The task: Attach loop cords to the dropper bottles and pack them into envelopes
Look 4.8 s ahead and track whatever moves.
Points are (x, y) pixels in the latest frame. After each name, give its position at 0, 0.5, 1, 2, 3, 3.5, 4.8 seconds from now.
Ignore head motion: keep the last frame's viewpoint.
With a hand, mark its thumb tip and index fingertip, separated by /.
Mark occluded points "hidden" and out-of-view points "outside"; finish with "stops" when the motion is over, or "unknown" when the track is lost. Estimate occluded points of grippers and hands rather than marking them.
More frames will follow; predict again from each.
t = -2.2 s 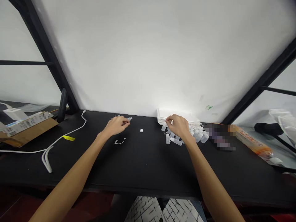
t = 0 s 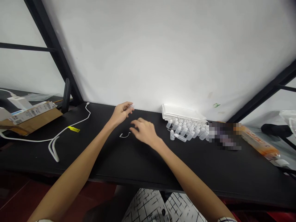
translucent dropper bottle: (131, 107) (136, 113) (149, 125) (149, 124) (150, 127) (148, 127) (148, 124)
white loop cord: (125, 136) (142, 124) (154, 129) (151, 128) hidden hidden hidden
left hand: (135, 109)/(135, 106) (135, 113)/(139, 114) (149, 124)/(150, 122) (151, 123)/(151, 121) (153, 121)/(151, 124) (152, 120)/(150, 124) (154, 123)/(151, 127)
right hand: (131, 128)/(131, 124) (142, 121)/(139, 121) (156, 125)/(153, 131) (152, 125)/(149, 123) (151, 128)/(147, 130) (151, 128)/(148, 130) (154, 126)/(154, 134)

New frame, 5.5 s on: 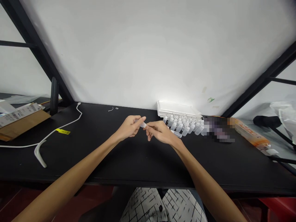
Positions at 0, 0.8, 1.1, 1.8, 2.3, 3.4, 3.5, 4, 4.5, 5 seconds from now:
translucent dropper bottle: (143, 125) (141, 126) (142, 126) (142, 125) (143, 128) (136, 109) (135, 108) (134, 110) (140, 117) (140, 119)
white loop cord: hidden hidden hidden hidden (149, 137) (140, 113) (141, 113) (145, 111) (149, 109) (148, 112)
small white bottle cap: hidden hidden hidden hidden hidden (140, 124) (140, 124) (143, 117) (146, 113) (147, 116)
left hand: (147, 117)/(141, 126) (144, 117)/(140, 128) (144, 117)/(140, 129) (144, 116)/(139, 127) (145, 118)/(141, 130) (136, 107)/(138, 107) (134, 106)/(136, 106) (138, 111)/(140, 107) (145, 121)/(145, 115) (145, 123)/(146, 116)
right hand: (146, 127)/(149, 136) (146, 131)/(148, 137) (145, 130)/(147, 136) (145, 128)/(146, 133) (144, 129)/(145, 135) (149, 110)/(146, 114) (147, 112)/(145, 113) (141, 117)/(142, 116) (145, 114)/(147, 112) (145, 117)/(144, 116)

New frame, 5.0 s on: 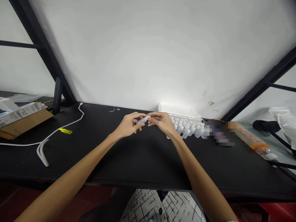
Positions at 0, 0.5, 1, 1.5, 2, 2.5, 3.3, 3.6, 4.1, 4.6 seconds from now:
left hand: (146, 124)/(148, 117) (146, 124)/(147, 113) (147, 122)/(147, 112) (147, 121)/(147, 117) (148, 123)/(149, 119) (147, 122)/(149, 123) (148, 124)/(148, 124) (147, 123)/(148, 124) (146, 119)/(148, 119) (146, 119)/(148, 119)
right hand: (147, 118)/(146, 117) (147, 119)/(146, 119) (147, 117)/(149, 122) (149, 119)/(147, 116) (148, 114)/(154, 126) (147, 118)/(147, 119) (148, 116)/(150, 124) (147, 116)/(152, 126) (154, 114)/(152, 114) (152, 117)/(150, 118)

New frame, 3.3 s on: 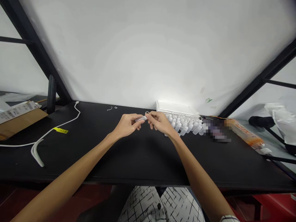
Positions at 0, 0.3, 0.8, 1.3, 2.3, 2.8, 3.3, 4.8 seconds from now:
translucent dropper bottle: (141, 119) (141, 118) (140, 117) (139, 116) (139, 117) (139, 117) (139, 117) (150, 124)
white loop cord: (147, 112) (147, 113) (147, 114) (146, 113) (146, 113) (145, 113) (145, 113) (147, 120)
left hand: (146, 121)/(146, 122) (145, 121)/(146, 122) (144, 116)/(146, 117) (144, 116)/(146, 116) (144, 117)/(146, 117) (143, 117)/(145, 117) (144, 117)/(145, 116) (152, 123)/(150, 121)
right hand: (146, 113)/(148, 122) (145, 114)/(150, 124) (152, 111)/(150, 112) (150, 115)/(148, 116) (148, 115)/(147, 115) (149, 115)/(147, 115) (148, 116)/(147, 116) (181, 106)/(177, 107)

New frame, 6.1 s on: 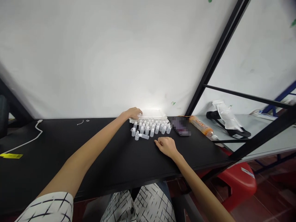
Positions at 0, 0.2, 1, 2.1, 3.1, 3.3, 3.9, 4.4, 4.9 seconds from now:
white padded envelope: (148, 114) (140, 117) (90, 135) (92, 140) (89, 140) (91, 140) stops
translucent dropper bottle: (144, 136) (144, 136) (144, 136) (144, 136) (138, 131) (137, 130) (119, 136) hidden hidden
translucent dropper bottle: (137, 136) (137, 136) (137, 136) (137, 136) (137, 136) (137, 136) (137, 136) (137, 136) (130, 139)
right hand: (156, 141)/(161, 147) (156, 140)/(161, 147) (141, 128)/(142, 129) (120, 137)/(116, 141) (138, 130)/(138, 132) (136, 122)/(137, 125) (124, 135)/(125, 138) (127, 133)/(128, 136) (130, 142)/(129, 136)

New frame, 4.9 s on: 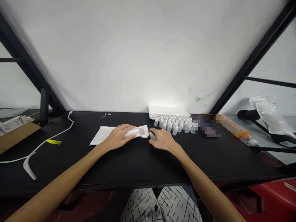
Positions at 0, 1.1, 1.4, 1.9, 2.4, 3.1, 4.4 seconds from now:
white padded envelope: (119, 134) (121, 134) (120, 138) (119, 136) (119, 134) (122, 125) (120, 126)
translucent dropper bottle: (152, 136) (156, 127) (151, 128) (144, 133) hidden hidden hidden
left hand: (135, 135)/(136, 128) (135, 134)/(138, 126) (138, 150)/(139, 129) (134, 137)/(138, 128) (135, 133)/(138, 123) (127, 131)/(127, 111) unknown
right hand: (152, 139)/(150, 132) (154, 122)/(154, 122) (152, 125)/(153, 125) (144, 135)/(142, 133) (140, 128)/(138, 129) (154, 118)/(149, 120) (131, 122)/(128, 122)

